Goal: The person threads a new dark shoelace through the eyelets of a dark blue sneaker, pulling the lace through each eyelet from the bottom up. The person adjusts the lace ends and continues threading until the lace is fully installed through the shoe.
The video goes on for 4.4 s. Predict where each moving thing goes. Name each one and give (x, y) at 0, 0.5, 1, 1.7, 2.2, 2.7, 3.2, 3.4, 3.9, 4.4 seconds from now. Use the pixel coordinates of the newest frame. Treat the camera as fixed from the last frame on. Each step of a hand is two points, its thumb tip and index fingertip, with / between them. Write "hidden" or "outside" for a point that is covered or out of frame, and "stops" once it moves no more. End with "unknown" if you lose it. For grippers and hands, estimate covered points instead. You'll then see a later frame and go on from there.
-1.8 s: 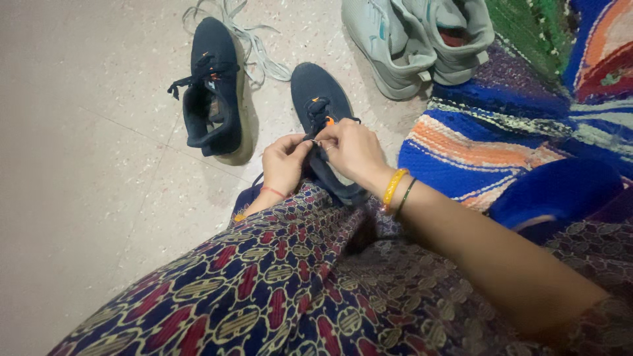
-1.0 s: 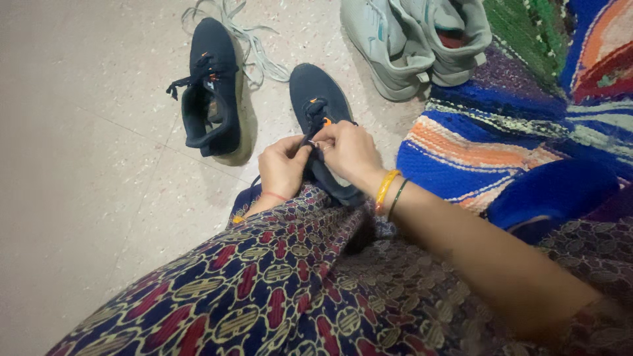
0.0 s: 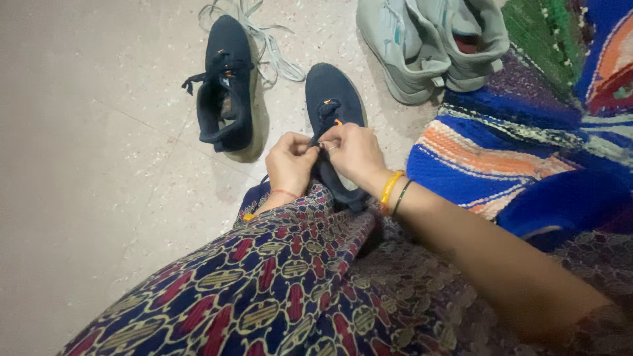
dark blue sneaker: (336, 129) (335, 125) (329, 124) (323, 128) (322, 129) (314, 133) (321, 134) stops
dark shoelace: (325, 122) (322, 121) (317, 122) (314, 123) (313, 125) (303, 129) stops
left hand: (317, 147)/(312, 141) (316, 151)/(306, 144) (312, 152)/(305, 146) (312, 156)/(301, 152) (313, 169)/(311, 163) (311, 164)/(303, 165) (319, 168)/(311, 170) (310, 166)/(302, 166) (313, 168)/(308, 165) (310, 165)/(302, 171)
right hand: (328, 144)/(326, 140) (324, 142)/(321, 139) (325, 148)/(333, 146) (330, 153)/(325, 143) (327, 147)/(325, 145) (319, 153)/(314, 150) (319, 154)/(316, 152) (318, 155)/(315, 152) (321, 152)/(315, 152) (328, 152)/(318, 148)

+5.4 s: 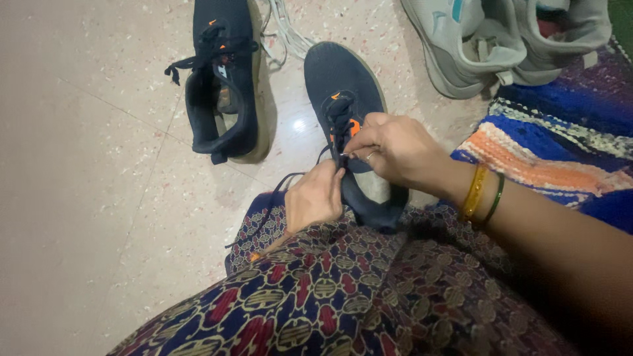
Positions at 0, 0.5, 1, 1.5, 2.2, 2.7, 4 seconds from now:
dark blue sneaker: (352, 133) (354, 132) (353, 135) (353, 133) (365, 130) (361, 130) (360, 135)
dark shoelace: (338, 125) (335, 127) (338, 129) (336, 127) (352, 117) (351, 117) (347, 122)
thin metal pin: (349, 155) (347, 157) (346, 158) (344, 158) (361, 147) (360, 147) (358, 153)
left hand: (342, 171)/(336, 169) (344, 177)/(338, 173) (341, 174)/(329, 179) (343, 177)/(339, 173) (337, 167)/(335, 157) (346, 154)/(345, 141) (344, 165)/(345, 153)
right hand: (356, 154)/(350, 152) (352, 158)/(342, 153) (356, 157)/(345, 150) (355, 156)/(349, 153) (370, 148)/(361, 142) (372, 147)/(362, 143) (364, 151)/(357, 145)

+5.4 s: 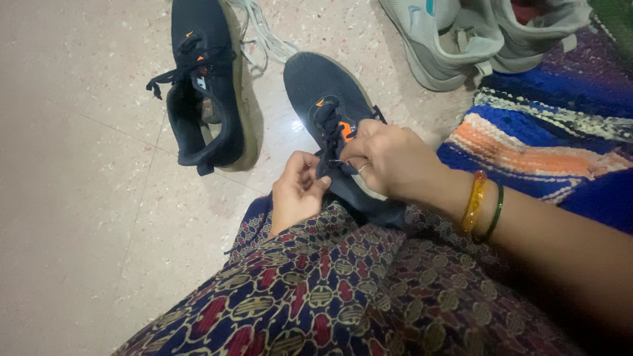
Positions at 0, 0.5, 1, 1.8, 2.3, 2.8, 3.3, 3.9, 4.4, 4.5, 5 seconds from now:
dark shoelace: (329, 131) (330, 129) (331, 128) (324, 125) (328, 125) (319, 124) (326, 120) stops
thin metal pin: (337, 161) (337, 162) (337, 159) (341, 155) (343, 152) (329, 156) (341, 150) (353, 139) (364, 129) (363, 130) (360, 134)
left hand: (327, 178)/(320, 166) (325, 178)/(318, 163) (325, 177)/(316, 164) (325, 177)/(319, 158) (340, 171)/(326, 172) (337, 170)/(328, 168) (328, 161)/(324, 142) (332, 157)/(332, 152) (333, 157)/(331, 147) (336, 157)/(333, 149) (331, 153)/(335, 155)
right hand: (352, 163)/(349, 160) (351, 166)/(348, 162) (352, 163)/(348, 160) (345, 165)/(332, 156) (357, 152)/(345, 150) (344, 156)/(332, 149) (354, 147)/(351, 141) (349, 149)/(346, 146) (375, 133)/(361, 123) (366, 157)/(363, 138) (355, 170)/(354, 154)

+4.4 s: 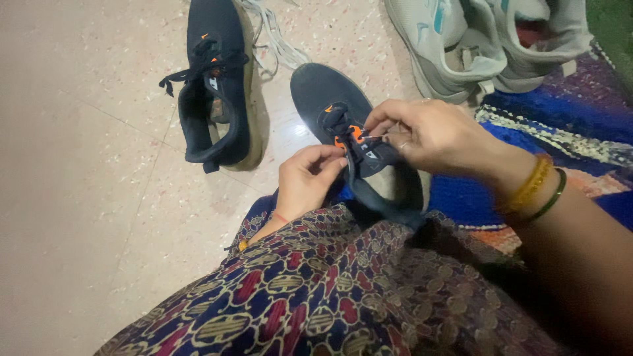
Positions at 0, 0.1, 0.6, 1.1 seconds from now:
right hand: (383, 142)/(370, 132) (374, 164)/(371, 146) (362, 177)/(361, 161) (361, 185)/(363, 164)

